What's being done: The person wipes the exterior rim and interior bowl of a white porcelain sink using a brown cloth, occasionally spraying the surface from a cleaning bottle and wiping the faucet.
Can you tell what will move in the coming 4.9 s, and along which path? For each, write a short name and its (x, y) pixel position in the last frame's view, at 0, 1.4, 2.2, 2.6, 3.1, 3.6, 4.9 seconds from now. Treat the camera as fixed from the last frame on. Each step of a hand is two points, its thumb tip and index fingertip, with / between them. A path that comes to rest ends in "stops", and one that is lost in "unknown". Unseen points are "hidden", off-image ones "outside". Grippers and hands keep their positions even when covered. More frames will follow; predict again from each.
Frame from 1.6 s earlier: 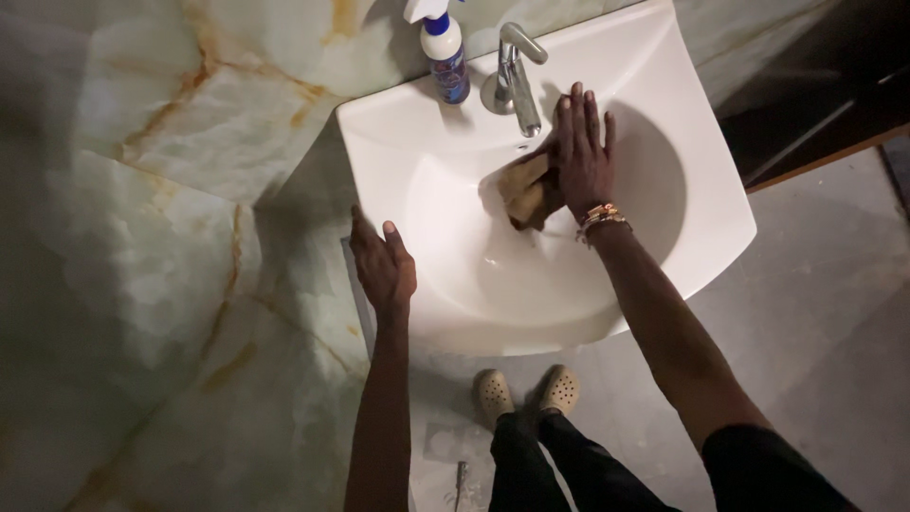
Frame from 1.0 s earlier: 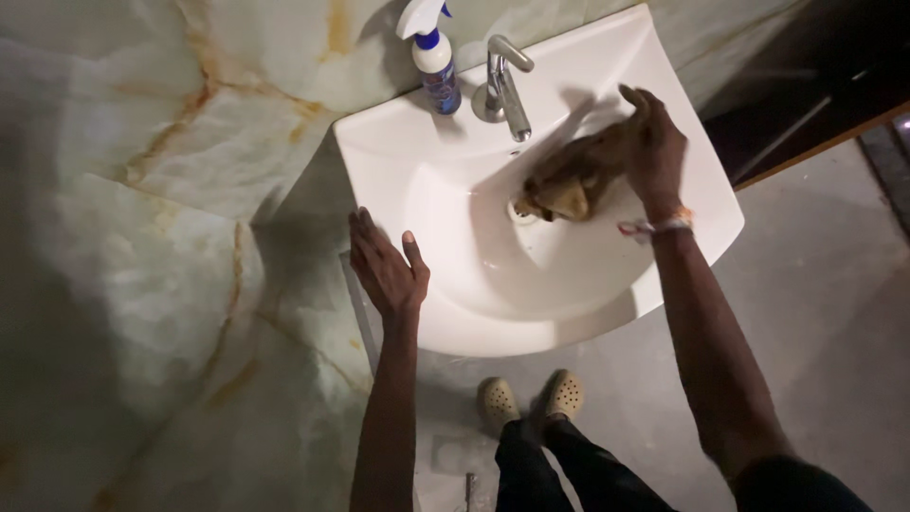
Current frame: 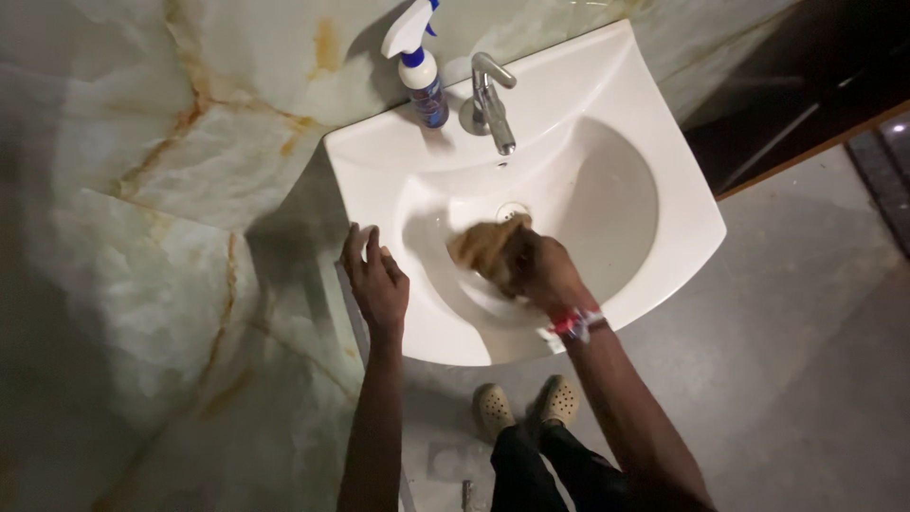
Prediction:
brown cloth: (493, 250) (467, 232) (515, 271) (547, 251) (564, 243) (580, 221) (560, 203)
left hand: (384, 251)/(375, 230) (353, 254)/(365, 230) (383, 247)/(360, 230) (385, 245)/(359, 228) (387, 247)/(362, 228) (392, 247)/(363, 226) (624, 198)/(605, 166)
right hand: (531, 228)/(504, 239) (395, 212)/(414, 191) (543, 325)/(528, 327) (526, 321)/(522, 316) (608, 281)/(595, 271) (675, 161)/(685, 160) (704, 185)/(700, 202)

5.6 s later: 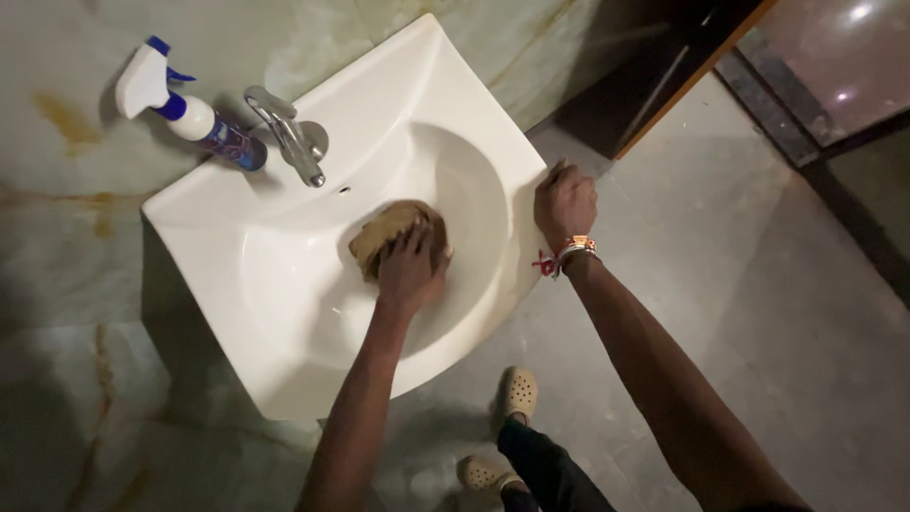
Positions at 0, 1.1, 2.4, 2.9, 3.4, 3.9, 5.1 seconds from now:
brown cloth: (394, 238) (383, 212) (403, 219) (442, 276) (437, 201) (419, 214) (366, 272)
left hand: (448, 252)/(427, 225) (455, 212)/(416, 189) (460, 202)/(424, 175) (479, 297)/(484, 264) (491, 179)/(463, 156) (469, 208)/(455, 187) (443, 289)/(433, 256)
right hand: (557, 159)/(559, 178) (564, 154)/(558, 178) (560, 156)/(562, 180) (560, 153)/(560, 177) (557, 153)/(560, 178) (569, 143)/(567, 171) (503, 161)/(536, 136)

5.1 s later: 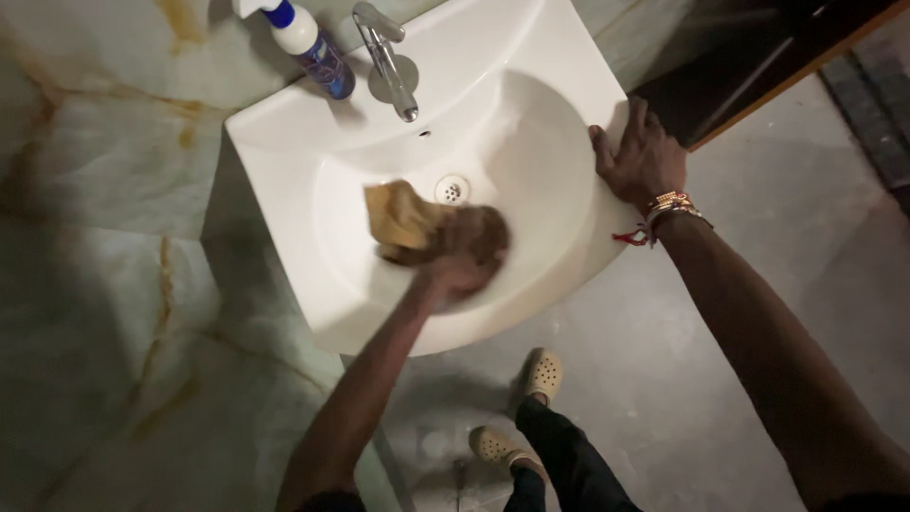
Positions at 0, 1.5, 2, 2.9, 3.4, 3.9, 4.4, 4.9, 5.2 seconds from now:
brown cloth: (427, 228) (413, 203) (330, 226) (397, 208) (498, 156) (505, 148) (427, 198) (415, 246) (524, 218)
left hand: (502, 256)/(495, 222) (454, 205)/(452, 176) (363, 247)/(340, 204) (449, 230)/(403, 191) (560, 175)/(513, 135) (522, 177)/(491, 147) (448, 234)/(404, 199) (455, 293)/(424, 266) (571, 262)/(553, 231)
right hand: (592, 131)/(630, 110) (609, 123)/(630, 118) (603, 128)/(627, 123) (605, 123)/(630, 116) (601, 131)/(626, 108) (604, 124)/(629, 116) (609, 126)/(636, 123) stops

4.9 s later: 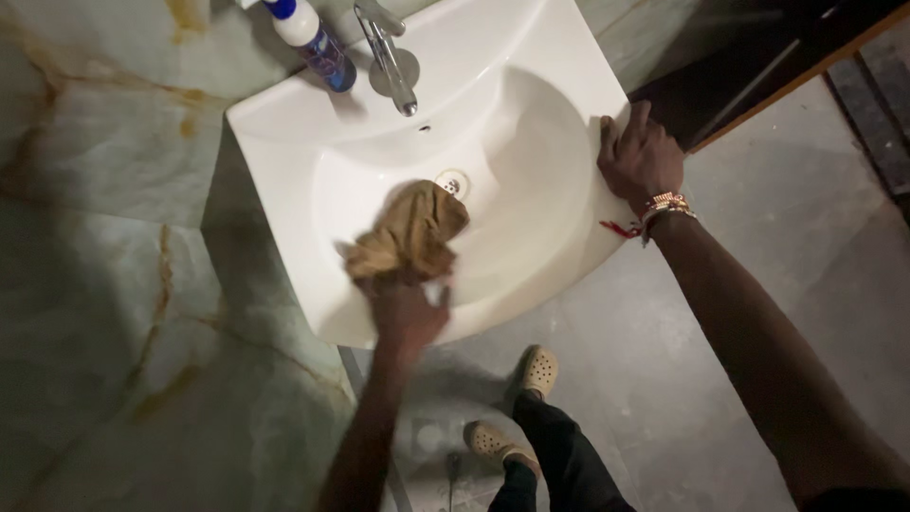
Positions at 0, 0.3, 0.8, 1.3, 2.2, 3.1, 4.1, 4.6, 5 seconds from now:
brown cloth: (408, 235) (517, 210) (462, 165) (452, 209) (408, 202) (423, 182) stops
white and blue spray bottle: (307, 33) (307, 33) (307, 33) (307, 33) (307, 33) (307, 33) (307, 33) (364, 169) (363, 246)
left hand: (447, 284)/(418, 256) (563, 257)/(548, 226) (482, 198)/(456, 173) (474, 272)/(461, 246) (433, 262)/(401, 219) (342, 246)/(315, 199) (301, 218)/(261, 192) (298, 217)/(255, 192) (314, 225)/(262, 185)
right hand: (606, 118)/(641, 106) (610, 122)/(637, 122) (606, 122)/(634, 117) (610, 119)/(635, 118) (608, 119)/(644, 106) (604, 115)/(632, 110) (262, 47)/outside (347, 152)/(354, 109) (303, 219)/(316, 208)

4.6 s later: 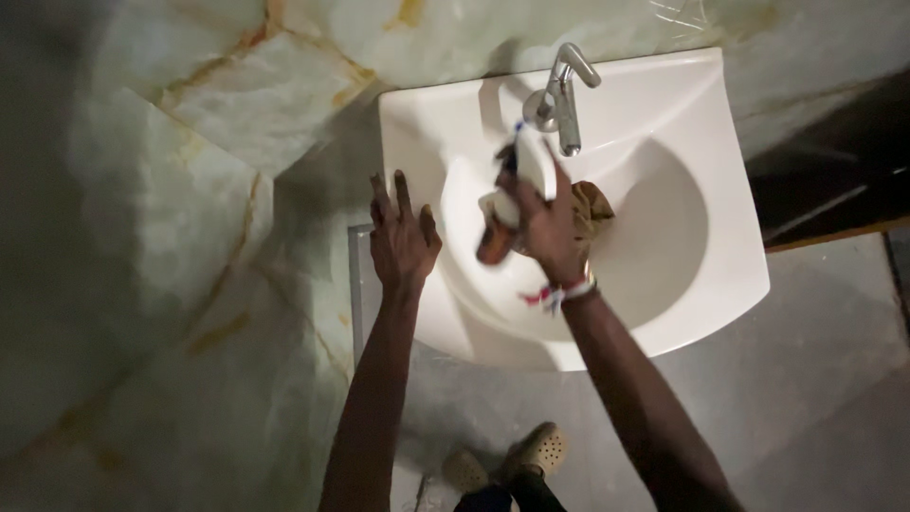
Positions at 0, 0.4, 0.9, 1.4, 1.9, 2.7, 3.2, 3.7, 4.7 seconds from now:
white and blue spray bottle: (515, 192) (517, 269) (541, 304) (660, 333) (719, 344) (713, 386) (644, 426) (617, 346) (575, 375)
left hand: (425, 210)/(396, 175) (438, 221)/(408, 172) (440, 222)/(425, 172) (440, 220)/(432, 171) (436, 218)/(433, 167) (435, 214)/(433, 170) (435, 212)/(433, 170) (434, 212)/(432, 170) (428, 206)/(427, 169)
right hand: (519, 177)/(531, 140) (491, 234)/(494, 224) (517, 258)/(524, 268) (671, 277)/(654, 294) (741, 280)/(717, 297) (725, 329)/(702, 346) (649, 371)/(630, 391) (628, 292)/(607, 314) (557, 325)/(541, 343)

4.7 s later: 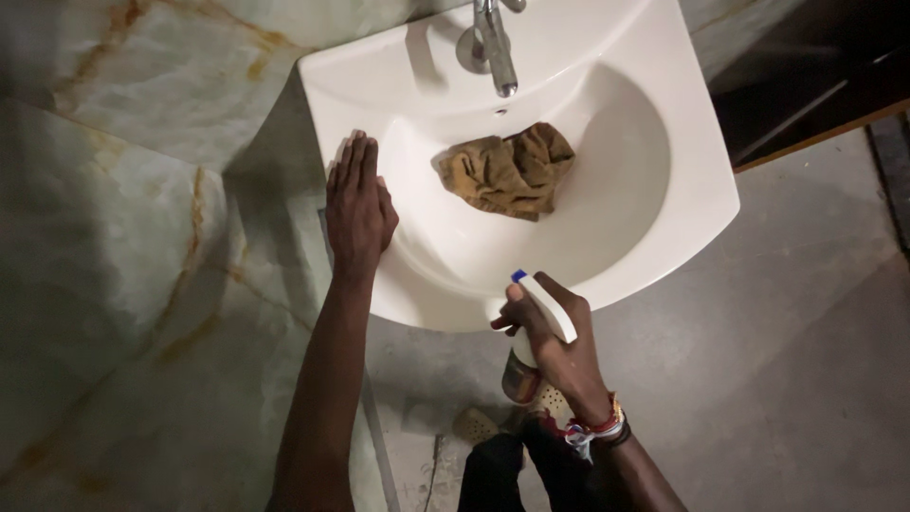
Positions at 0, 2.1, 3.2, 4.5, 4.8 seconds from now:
brown cloth: (503, 172) (503, 172) (388, 116) (390, 68) (492, 112)
white and blue spray bottle: (533, 337) outside outside stops
left hand: (377, 179)/(369, 139) (388, 188)/(377, 139) (367, 172)/(329, 138) (373, 174)/(339, 140) (376, 174)/(339, 140)
right hand: (514, 286)/(506, 307) outside (404, 165)/(397, 114) (416, 109)/(425, 46) (517, 145)/(504, 78)

